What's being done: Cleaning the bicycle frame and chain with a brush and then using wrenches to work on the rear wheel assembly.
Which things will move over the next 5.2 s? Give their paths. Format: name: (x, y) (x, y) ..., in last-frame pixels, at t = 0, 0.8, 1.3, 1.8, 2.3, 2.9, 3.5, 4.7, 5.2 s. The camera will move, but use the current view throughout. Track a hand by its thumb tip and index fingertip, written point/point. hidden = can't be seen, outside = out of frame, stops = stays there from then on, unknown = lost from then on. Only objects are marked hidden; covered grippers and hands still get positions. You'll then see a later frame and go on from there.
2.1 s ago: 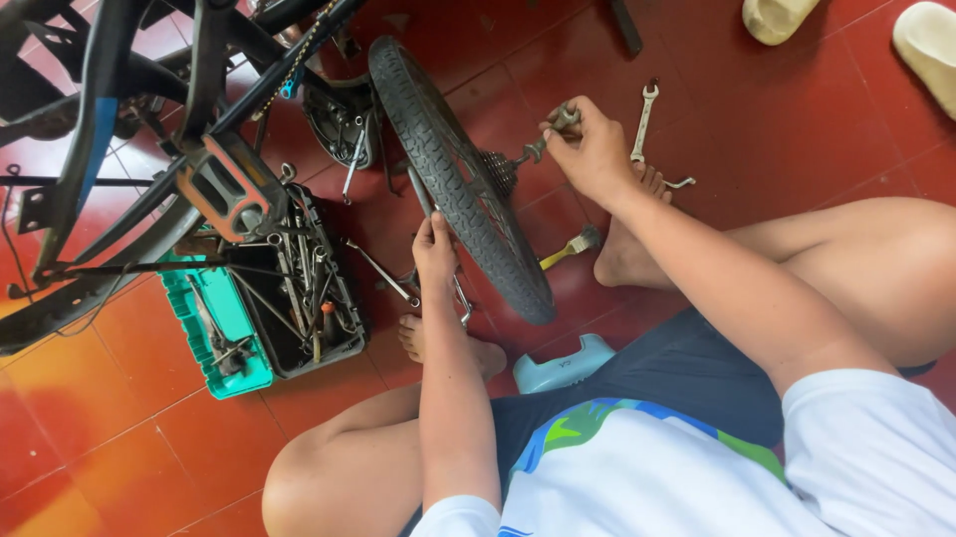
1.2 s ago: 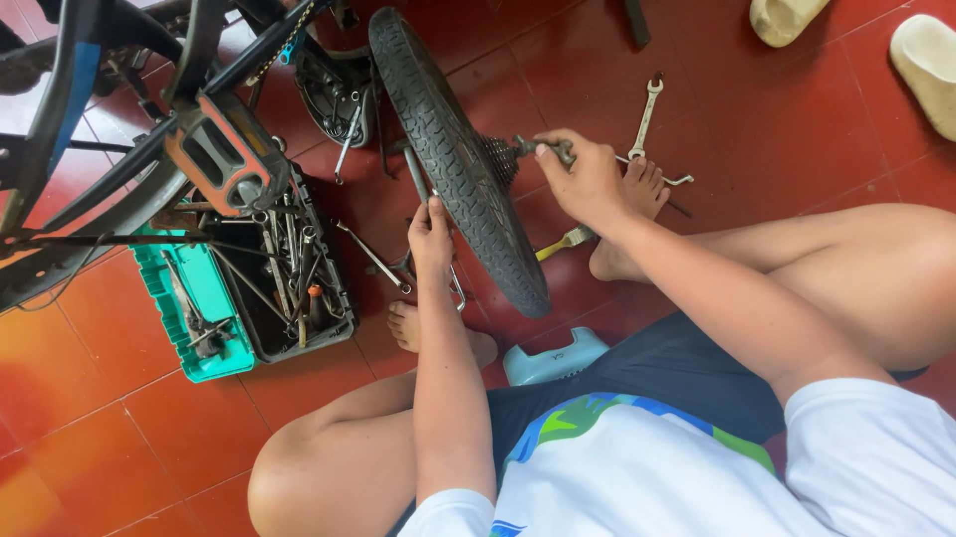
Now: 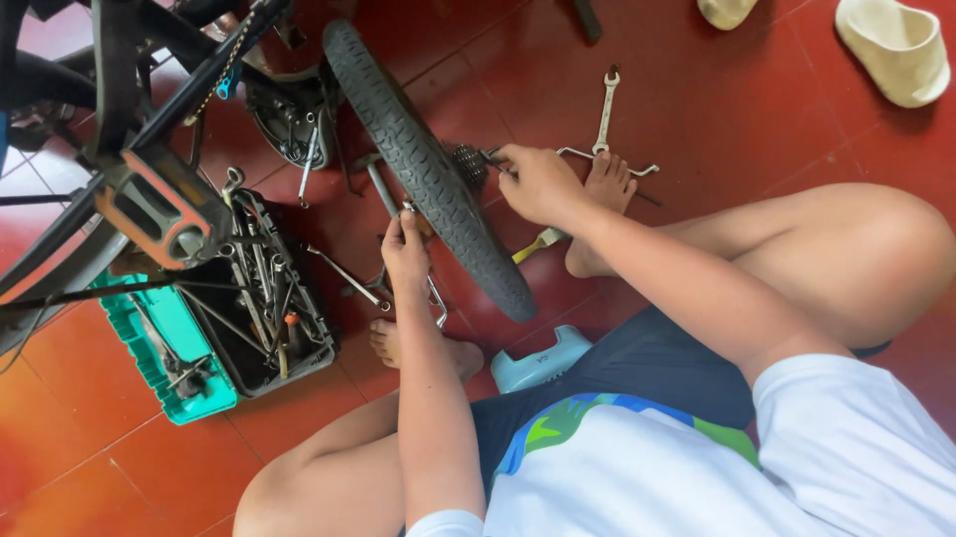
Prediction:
bicycle rear wheel: (429, 172) (409, 192) (417, 193) (424, 191) (436, 191) (441, 186) (448, 179) (438, 175) (430, 181)
small gray open-end wrench: (503, 163) (526, 195) stops
large silver open-end wrench: (606, 112) (606, 112) (606, 112) (563, 122) (563, 122) (550, 124) (531, 172) (511, 182) (539, 184)
left hand: (406, 213)/(419, 225) (410, 224)/(415, 223) (416, 225)/(419, 223) (419, 230)/(418, 226) (414, 228)/(426, 225) (427, 222)/(432, 219) (412, 217)/(425, 223) (409, 213)/(422, 229) (403, 216)/(420, 229)
right hand: (501, 182)/(498, 165) (543, 192)/(539, 185) (608, 142)/(624, 126) (585, 149)/(584, 133) (576, 154)/(586, 140) (565, 145)/(570, 134) (545, 192)/(544, 176) (532, 215)/(521, 189) (556, 193)/(565, 187)

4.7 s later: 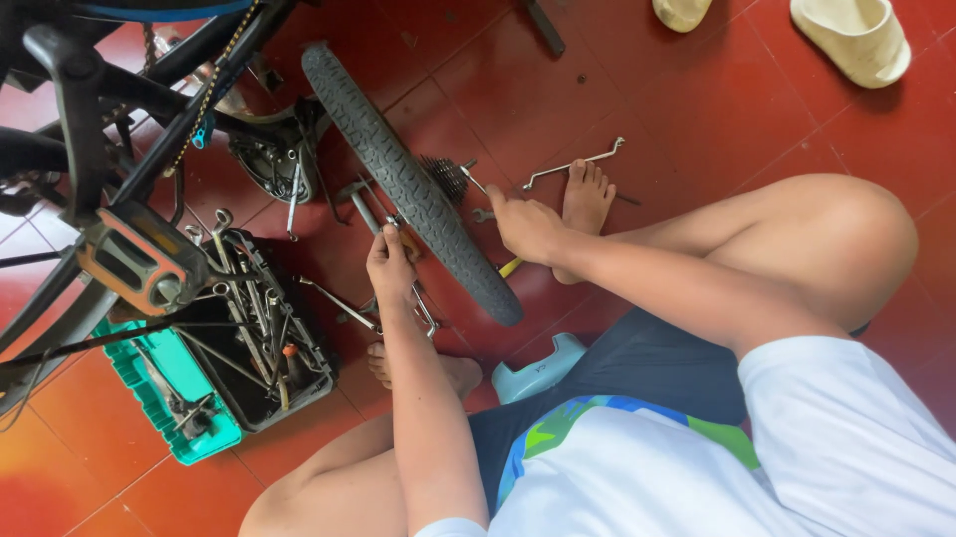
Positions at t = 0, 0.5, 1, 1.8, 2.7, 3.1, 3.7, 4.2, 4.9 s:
bicycle rear wheel: (412, 185) (405, 191) (398, 183) (413, 174) (456, 174) (456, 168) (476, 153) (482, 145) (437, 160)
large silver open-end wrench: (484, 188) (513, 186) (516, 101) (498, 177) hidden hidden hidden hidden (519, 168)
long offset ring wrench: (338, 303) (338, 303) (338, 303) (338, 303) (338, 303) (338, 303) (338, 303) (320, 248) (307, 235)
left hand: (386, 225)/(400, 240) (380, 228)/(399, 240) (385, 223)/(397, 221) (391, 211)/(405, 229) (414, 211)/(427, 220) (407, 204)/(421, 214) (421, 196)/(426, 190) (375, 274)/(358, 281) (312, 258)/(328, 278)
right hand: (508, 219)/(497, 193) (533, 193)/(542, 186) (519, 112)/(512, 115) (479, 165)/(488, 168) (559, 147)/(586, 131) (463, 159)/(467, 143) (471, 162)/(475, 151) (471, 149)/(475, 147) (460, 128)/(468, 135)

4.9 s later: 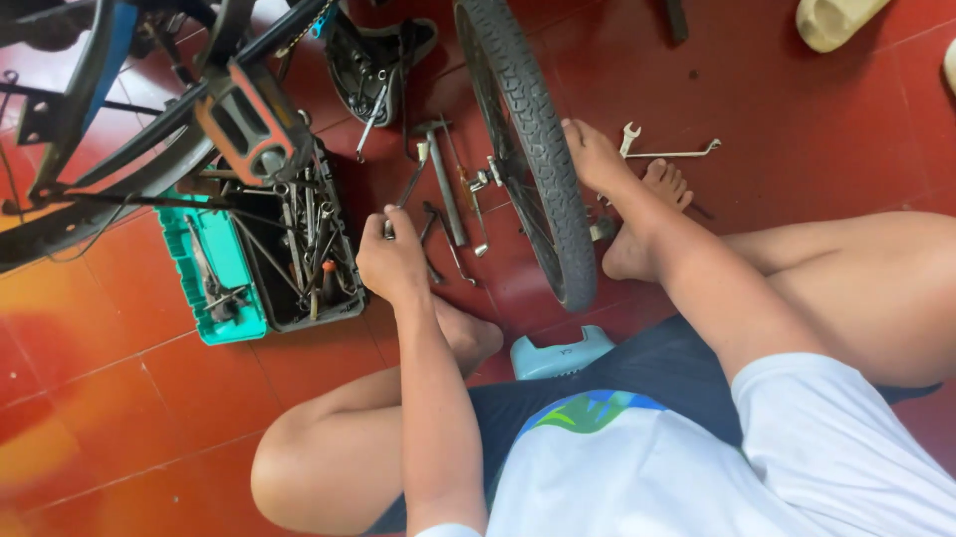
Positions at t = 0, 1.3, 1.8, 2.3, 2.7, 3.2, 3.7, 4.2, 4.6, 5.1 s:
bicycle rear wheel: (529, 149) (500, 179) (492, 180) (505, 189) (502, 189) (494, 183) (489, 185) (487, 180) (494, 187) (483, 184)
long offset ring wrench: (409, 186) (557, 163) (610, 152) (605, 177) (591, 197) (580, 187) (578, 189) (618, 189) (617, 186) (594, 168)
left hand: (391, 212)/(398, 235) (509, 203)/(506, 223) (502, 160)/(503, 185) (524, 142)/(514, 176) (520, 141)/(511, 173) (522, 132)/(513, 163) (519, 127)/(511, 156) (516, 144)/(508, 169) (492, 160)/(497, 191) (486, 154)/(494, 187)
right hand: (564, 124)/(564, 133) (549, 192)/(543, 146) (619, 168)/(619, 168) (614, 192)/(611, 187) (596, 208)/(591, 210) (589, 201)/(609, 205) (580, 205)/(598, 208) (615, 178)/(595, 180) (618, 202)/(623, 189) (589, 180)/(587, 164)

